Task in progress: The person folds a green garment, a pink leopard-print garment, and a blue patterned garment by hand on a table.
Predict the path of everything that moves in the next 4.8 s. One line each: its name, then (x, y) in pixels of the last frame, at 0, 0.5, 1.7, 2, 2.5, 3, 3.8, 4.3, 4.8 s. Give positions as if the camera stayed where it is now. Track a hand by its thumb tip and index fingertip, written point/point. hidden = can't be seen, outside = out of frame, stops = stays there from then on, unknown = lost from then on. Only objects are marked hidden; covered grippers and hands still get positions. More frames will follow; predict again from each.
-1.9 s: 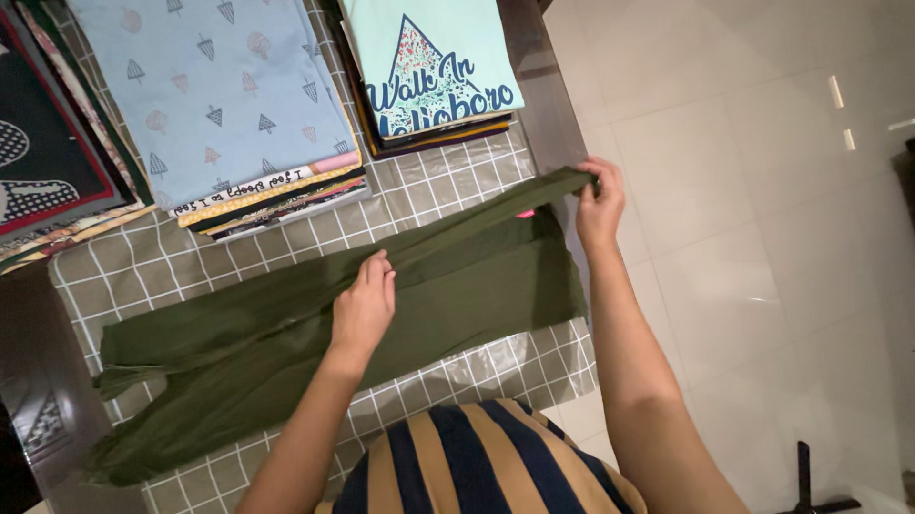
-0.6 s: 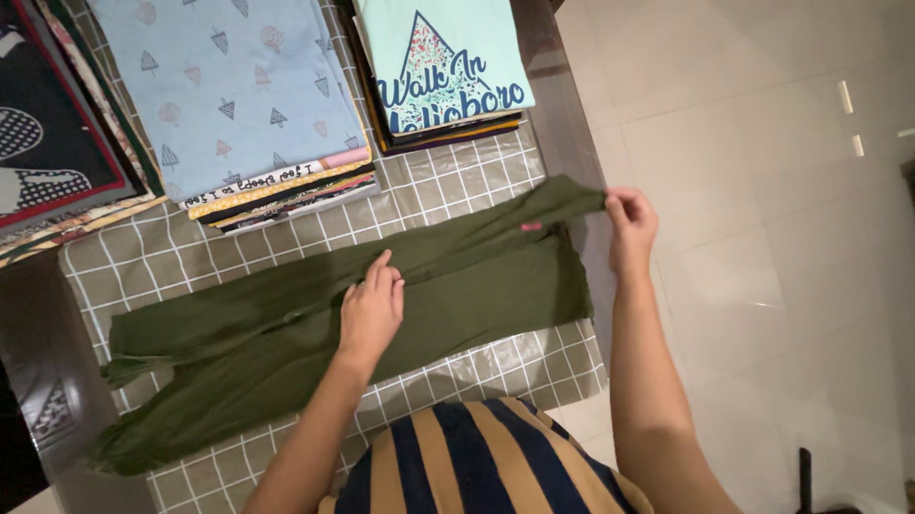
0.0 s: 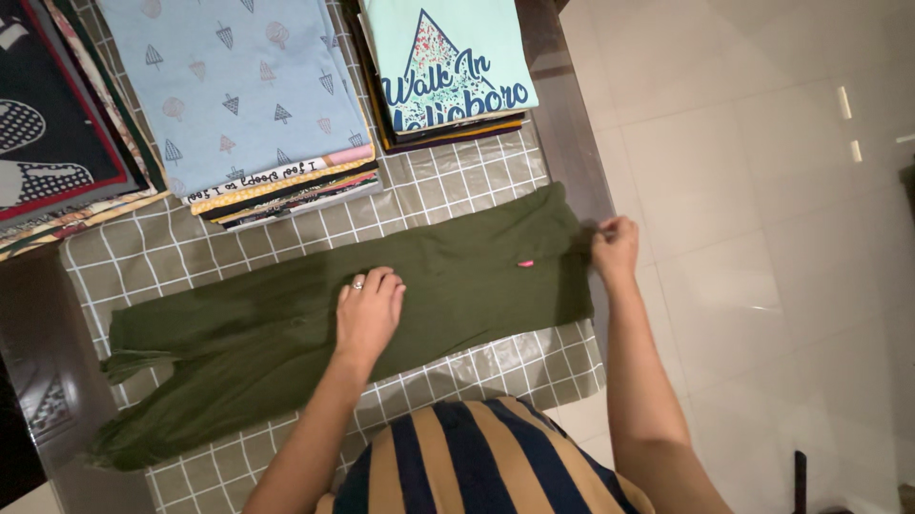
olive green garment: (365, 318) (368, 309) (374, 312) (376, 310) (385, 305) (382, 318) (384, 329) (388, 314) (372, 337)
left hand: (400, 288)/(396, 285) (397, 279)/(396, 243) (282, 304)/(241, 271) (244, 351)/(199, 321) (340, 395)/(339, 355) (294, 423)/(311, 403) (243, 442)/(229, 442) (340, 316)/(328, 282) (345, 342)/(339, 330)
right hand: (601, 233)/(605, 226) (585, 186)/(595, 193) (517, 243)/(528, 207) (548, 248)/(585, 226) (560, 249)/(598, 251) (524, 354)/(529, 338) (563, 322)/(571, 313) (573, 235)/(595, 231) (489, 294)/(488, 284)

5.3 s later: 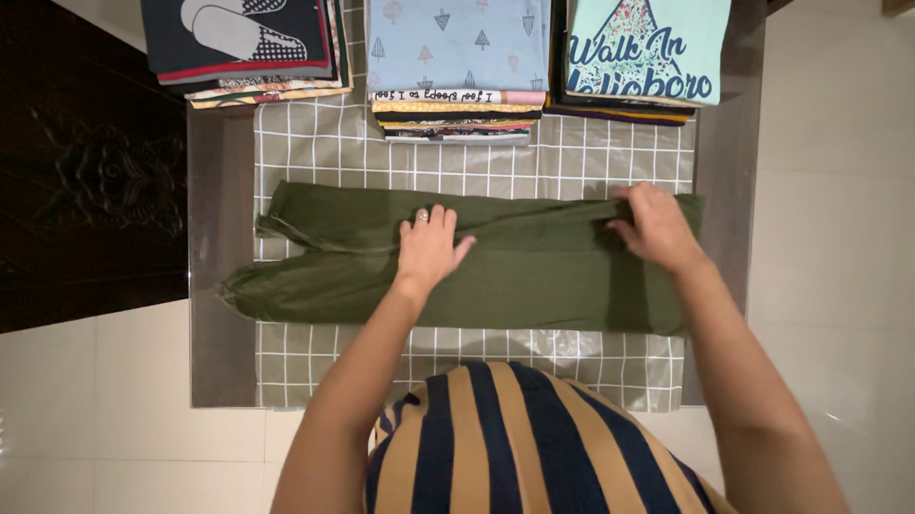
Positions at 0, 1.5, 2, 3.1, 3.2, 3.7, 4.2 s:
olive green garment: (475, 260) (478, 255) (485, 243) (480, 257) stops
left hand: (473, 246)/(446, 219) (394, 217)/(396, 201) (311, 196)/(313, 167) (289, 259)/(296, 230) (285, 227)/(282, 202) (288, 190)/(276, 190) (273, 179)/(263, 187)
right hand: (612, 225)/(622, 199) (691, 199)/(693, 195) (732, 179)/(731, 175) (677, 241)/(675, 224) (595, 224)/(593, 215) (504, 201)/(509, 197) (503, 188)/(512, 183)

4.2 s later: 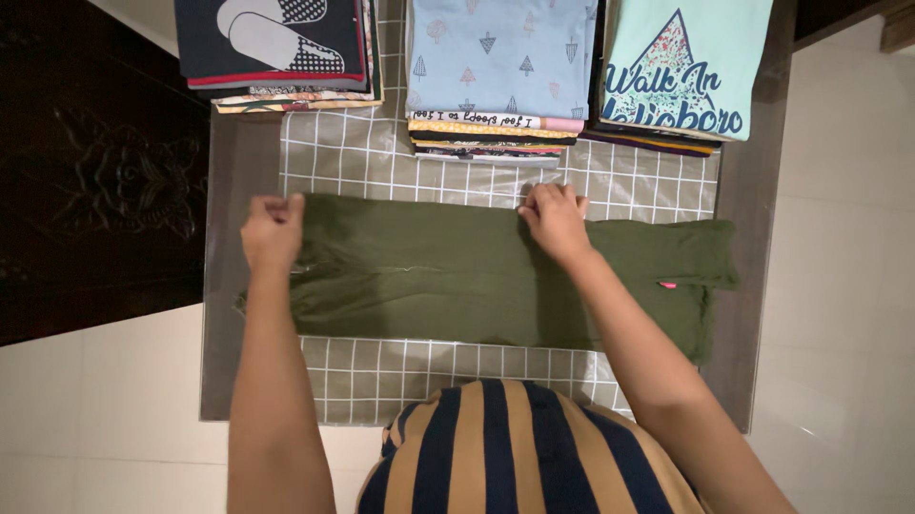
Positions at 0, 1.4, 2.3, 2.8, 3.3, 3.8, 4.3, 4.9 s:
olive green garment: (493, 276) (482, 273) (466, 277) (476, 279) (471, 275) (463, 275) (480, 266) (425, 270)
left hand: (293, 192)/(282, 199) (544, 284)/(550, 226) (553, 270)/(555, 260) (554, 274)/(555, 266) (552, 278)/(562, 259) (558, 295)/(582, 259) (564, 295)/(578, 257) (362, 228)/(423, 220)
right hand: (524, 211)/(533, 207) (662, 222)/(682, 210) (716, 249)/(717, 258) (736, 262)/(751, 248) (715, 217)/(728, 219) (687, 260)/(733, 257) (695, 260)/(720, 278) (457, 285)/(464, 221)

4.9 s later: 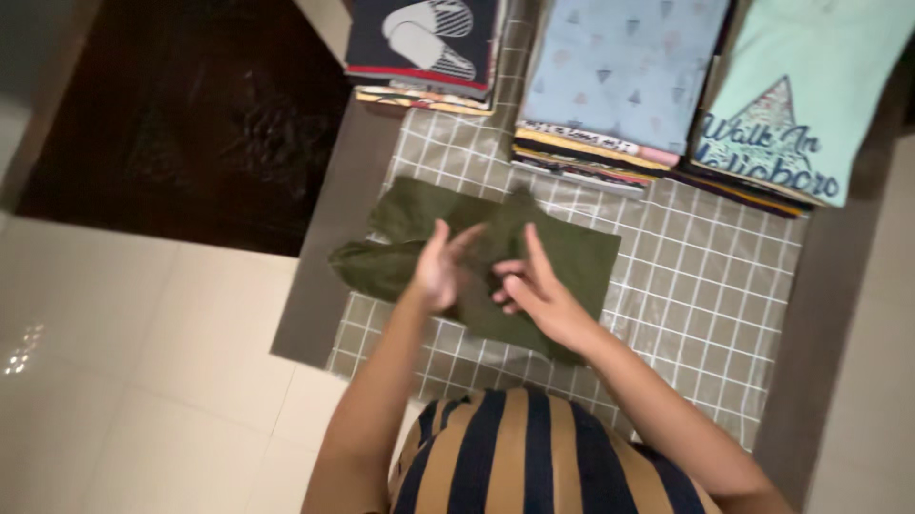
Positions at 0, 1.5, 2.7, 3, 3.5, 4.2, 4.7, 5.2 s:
olive green garment: (486, 268) (454, 259) outside outside (611, 24) (591, 20) (591, 20) outside
left hand: (441, 220)/(493, 227) (536, 356)/(546, 338) outside (515, 69)/(536, 53) (507, 116)/(518, 105) (625, 109)/(615, 30) (609, 93)/(596, 33) (649, 7)/outside
right hand: (514, 285)/(531, 234) (548, 249)/(560, 237) outside (697, 98)/(686, 98) (669, 140)/(662, 136) outside outside outside

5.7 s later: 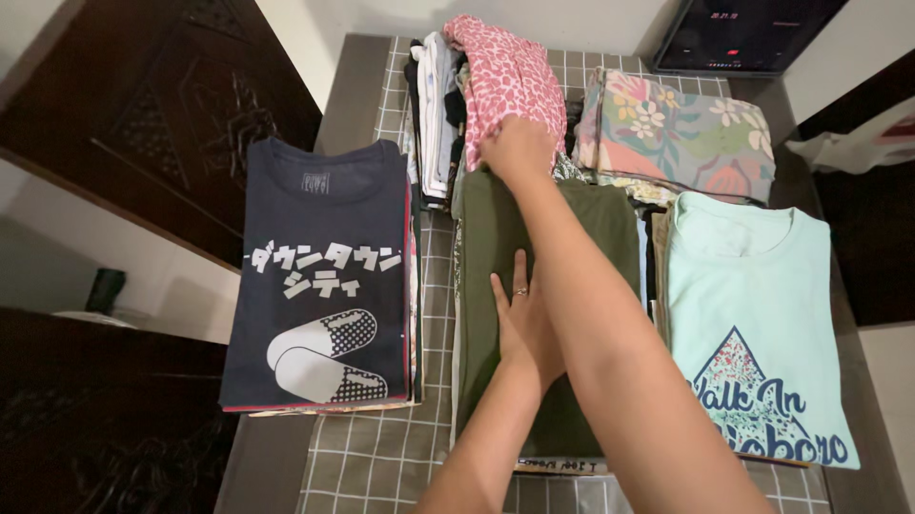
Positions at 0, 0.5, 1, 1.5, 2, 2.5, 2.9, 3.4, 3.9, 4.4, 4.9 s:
pink leopard-print garment: (512, 86) (558, 64) outside outside outside outside outside outside outside outside outside
left hand: (589, 329)/(566, 259) (591, 344)/(556, 276) outside/(430, 462) outside outside outside outside outside outside outside outside
right hand: (488, 138)/(505, 133) outside outside outside outside outside outside unknown

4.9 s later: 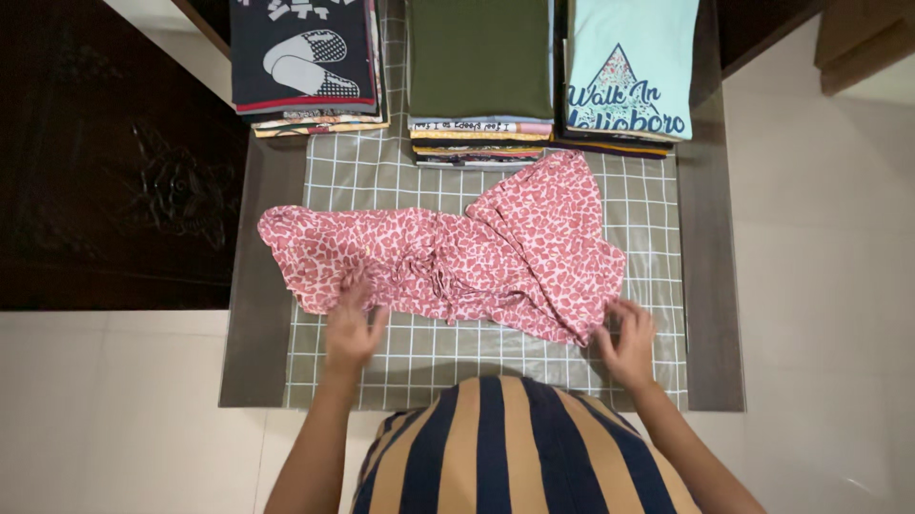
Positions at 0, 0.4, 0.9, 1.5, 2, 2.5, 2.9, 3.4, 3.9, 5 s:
pink leopard-print garment: (457, 261) (456, 260) (503, 244) (497, 228) (495, 239) (496, 237) (503, 258) (494, 261) (486, 252) (491, 267)
left hand: (393, 311)/(372, 276) (339, 248)/(334, 239) (279, 180)/(275, 181) (299, 123)/(292, 105) (385, 292)/(363, 239) (353, 278)/(353, 252) (372, 347)/(353, 342) (325, 206)/(279, 178) (298, 178)/(264, 149) (412, 374)/(418, 358)
right hand: (593, 328)/(611, 302) (537, 255)/(536, 239) (735, 275)/(760, 275) (601, 187)/(616, 170) (592, 285)/(595, 268) (630, 308)/(635, 274) (631, 362)/(640, 342) (649, 238)/(680, 209) (689, 173)/(710, 148) (737, 321)/(751, 332)

